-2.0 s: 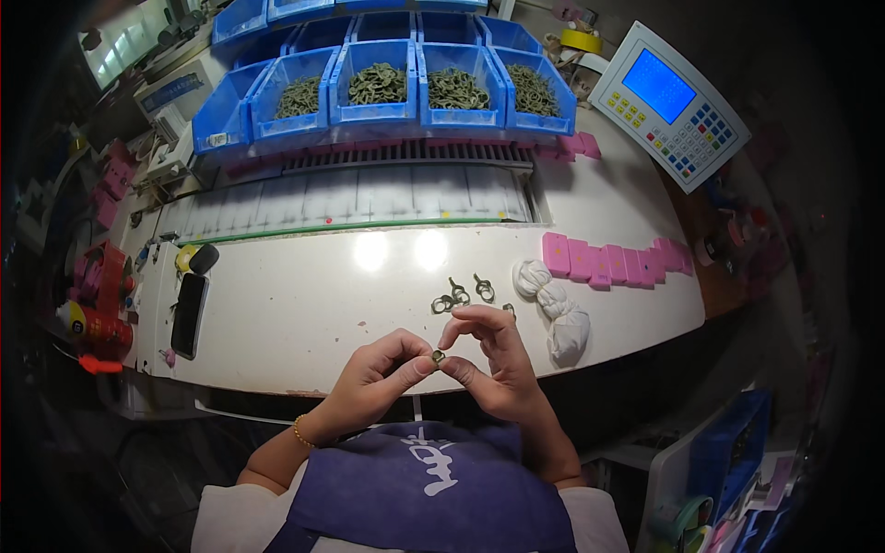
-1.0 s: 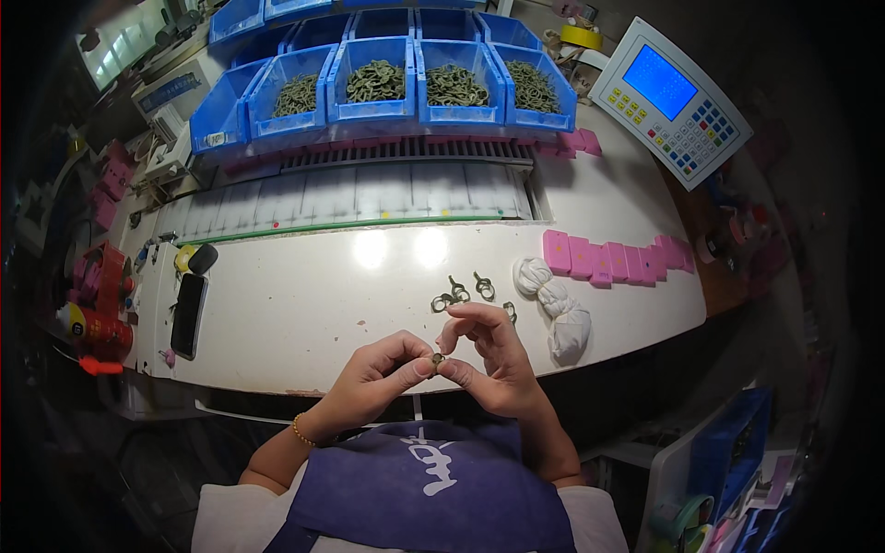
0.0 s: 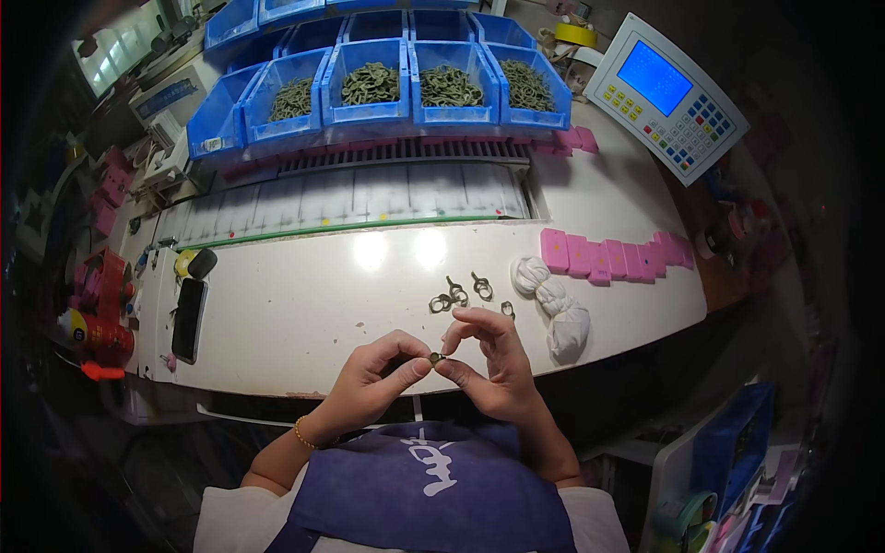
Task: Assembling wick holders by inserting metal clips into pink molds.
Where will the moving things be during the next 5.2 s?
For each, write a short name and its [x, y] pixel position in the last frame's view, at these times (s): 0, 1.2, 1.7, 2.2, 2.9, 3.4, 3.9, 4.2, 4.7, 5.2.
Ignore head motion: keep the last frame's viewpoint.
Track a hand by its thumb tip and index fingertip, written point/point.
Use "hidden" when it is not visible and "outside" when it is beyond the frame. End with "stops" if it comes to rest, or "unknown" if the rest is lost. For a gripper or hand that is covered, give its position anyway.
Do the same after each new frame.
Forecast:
olive green ring-shaped clip: [434, 359] [434, 356] [429, 350] [434, 349] [422, 351] [392, 339] [408, 329] [409, 342] [405, 362] [406, 370]
left hand: [425, 365]/[427, 362] [423, 361]/[425, 361] [417, 345]/[421, 351] [415, 346]/[421, 328] [418, 343]/[422, 339] [389, 304]/[402, 304] [393, 321]/[405, 323] [397, 381]/[402, 372] [400, 373]/[400, 343] [404, 371]/[409, 352]
right hand: [437, 370]/[452, 311] [445, 368]/[465, 322] [431, 367]/[436, 357] [449, 338]/[439, 365] [436, 336]/[425, 345] [412, 329]/[398, 312] [413, 330]/[405, 324] [420, 330]/[412, 313] [412, 341]/[399, 316] [407, 348]/[390, 318]

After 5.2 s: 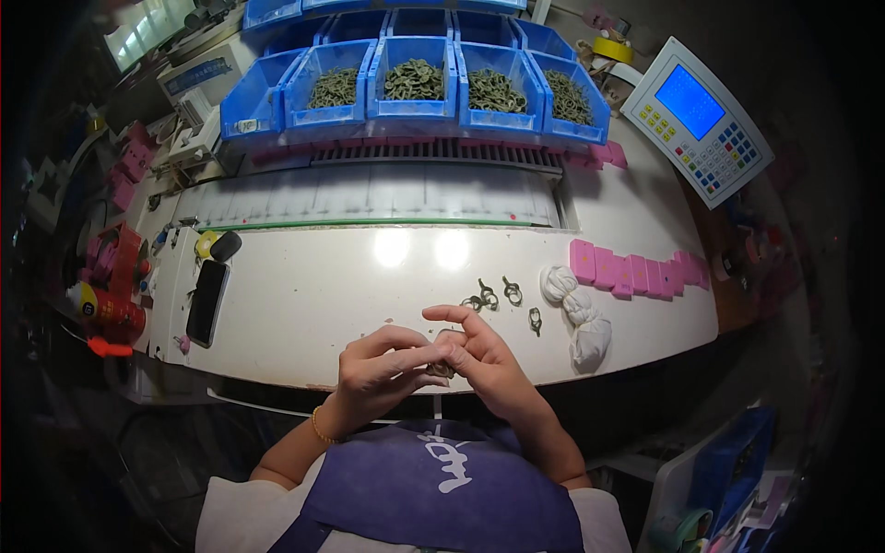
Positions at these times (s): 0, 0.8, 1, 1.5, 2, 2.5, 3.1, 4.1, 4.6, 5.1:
left hand: [435, 370]/[444, 351] [434, 380]/[434, 364] [433, 379]/[435, 365] [432, 382]/[433, 365] [432, 382]/[433, 366] [430, 382]/[432, 368] [432, 381]/[433, 366] [424, 366]/[428, 355] stops
right hand: [442, 347]/[424, 316] [438, 398]/[450, 339] [438, 397]/[448, 337] [436, 398]/[441, 335] [435, 398]/[438, 333] [435, 398]/[438, 334] [435, 397]/[437, 334] [444, 383]/[456, 314] [439, 382]/[463, 308] [440, 377]/[465, 301]

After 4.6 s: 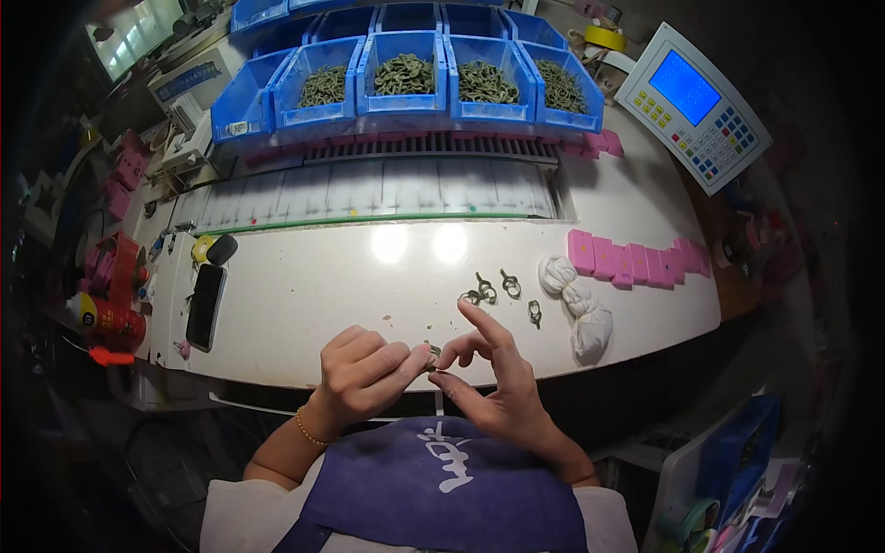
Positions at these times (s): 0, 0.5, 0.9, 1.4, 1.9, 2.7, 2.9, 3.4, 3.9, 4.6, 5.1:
olive green ring-shaped clip: [431, 359] [432, 356] [432, 355] [434, 359] [431, 362] [426, 365] [422, 365] [430, 352] [427, 350] [531, 311] hidden
left hand: [418, 362]/[425, 352] [419, 360]/[424, 352] [421, 359]/[426, 352] [429, 362]/[428, 350] [429, 362]/[426, 351] [426, 365]/[425, 353] [423, 365]/[424, 353] [401, 349]/[417, 331] [405, 347]/[419, 329] [422, 339]/[426, 322] [503, 284]/[505, 268]
right hand: [438, 380]/[459, 303] [439, 374]/[461, 296] [440, 374]/[462, 297] [437, 377]/[462, 303] [436, 375]/[460, 305] [451, 361]/[431, 346] [446, 363]/[424, 384] [441, 365]/[435, 374] [434, 368]/[441, 369] [533, 325]/[535, 329] [518, 295]/[525, 279]

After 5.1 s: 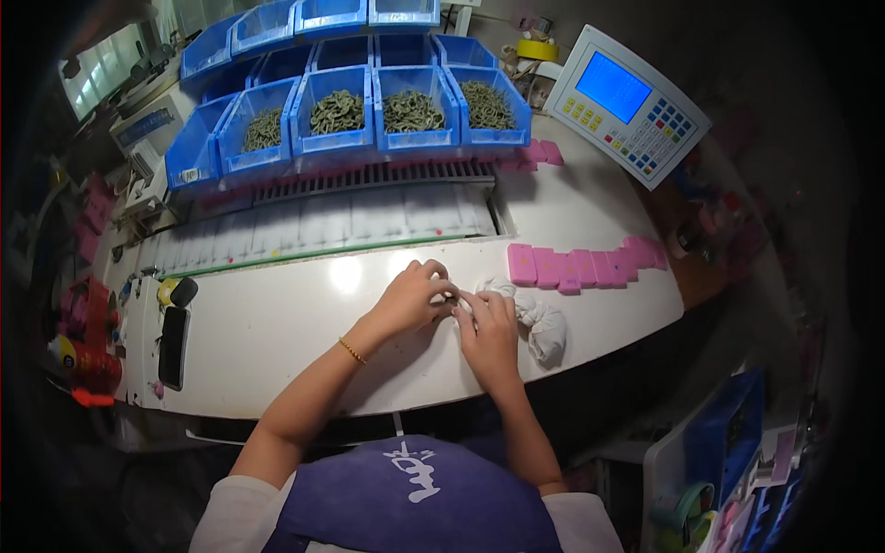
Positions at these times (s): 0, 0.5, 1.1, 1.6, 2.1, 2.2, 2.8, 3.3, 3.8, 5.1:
olive green ring-shaped clip: [452, 299] [445, 318] [422, 339] [418, 337] [415, 340] [419, 336] [421, 349] [421, 357] [415, 353] [394, 348]
left hand: [448, 304]/[449, 288] [422, 318]/[428, 327] [406, 358]/[421, 361] [405, 355]/[411, 359] [399, 357]/[413, 359] [399, 357]/[417, 360] [403, 367]/[422, 372] [409, 375]/[415, 380] [410, 375]/[415, 371] [383, 375]/[388, 357]
right hand: [462, 313]/[468, 297] [440, 331]/[431, 318] [431, 338]/[411, 340] [427, 340]/[413, 338] [429, 334]/[415, 346] [432, 334]/[417, 346] [434, 346]/[421, 350] [428, 355]/[421, 360] [424, 354]/[416, 354] [409, 352]/[405, 354]

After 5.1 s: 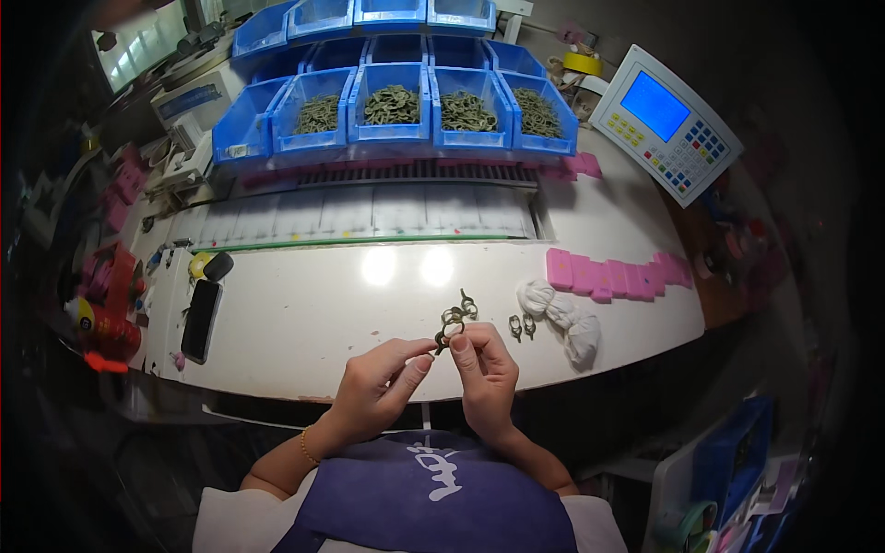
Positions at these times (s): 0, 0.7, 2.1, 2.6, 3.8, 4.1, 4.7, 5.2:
olive green ring-shaped clip: [448, 333] [452, 333] [457, 353] [519, 317] hidden hidden hidden hidden
olive green ring-shaped clip: [467, 304] [467, 304] [467, 304] [467, 304] [461, 301] [467, 306] [463, 313] [458, 329]
left hand: [426, 362]/[431, 346] [428, 360]/[447, 359] [441, 358]/[445, 343] [422, 332]/[419, 329] [442, 310]/[443, 322] [442, 324]/[455, 324] [441, 332]/[444, 331] [439, 332]/[443, 337]
right hand: [454, 341]/[449, 344] [461, 340]/[452, 343] [450, 351]/[457, 337] [516, 322]/[522, 315] [456, 321]/[449, 307] [467, 315]/[452, 315] [457, 329]/[453, 325] [451, 334]/[452, 321]

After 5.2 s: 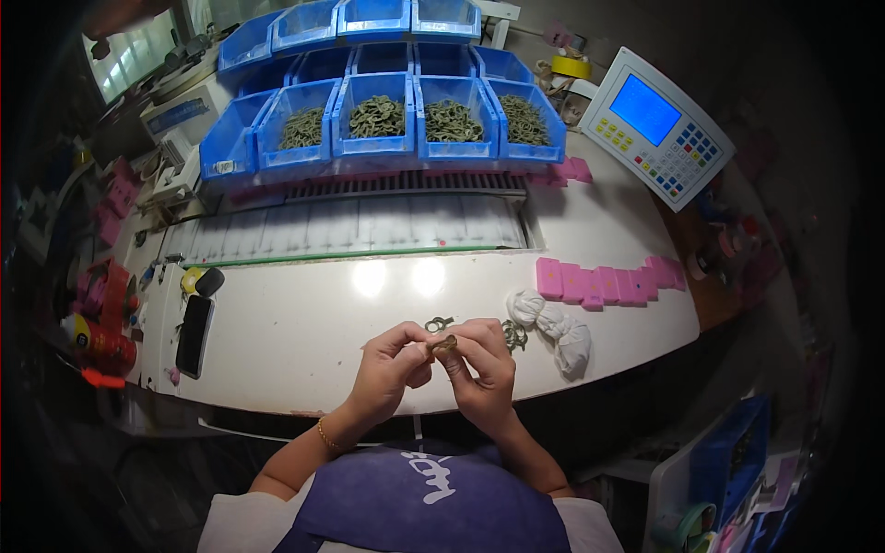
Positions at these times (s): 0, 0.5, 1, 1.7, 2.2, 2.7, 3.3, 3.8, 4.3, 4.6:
olive green ring-shaped clip: [442, 344] [453, 330] [494, 321] stops
olive green ring-shaped clip: [438, 324] [438, 324] [438, 324] [431, 329] [434, 333] [430, 342] [428, 365] [442, 347] [459, 346] [473, 343]
left hand: [423, 347]/[428, 353] [389, 410]/[391, 408] [374, 434]/[366, 431] [403, 349]/[421, 346] [418, 359]/[423, 347] [412, 361]/[413, 356] [410, 363]/[420, 363] [410, 354]/[409, 351] [398, 436]/[402, 432] [357, 435]/[367, 432]
right hand: [436, 350]/[436, 337] [459, 340]/[458, 319] [489, 329]/[498, 317] [438, 332]/[421, 330] [438, 342]/[427, 333] [431, 351]/[423, 343] [430, 364]/[423, 350] [447, 351]/[446, 338] [457, 355]/[463, 338] [470, 352]/[477, 342]

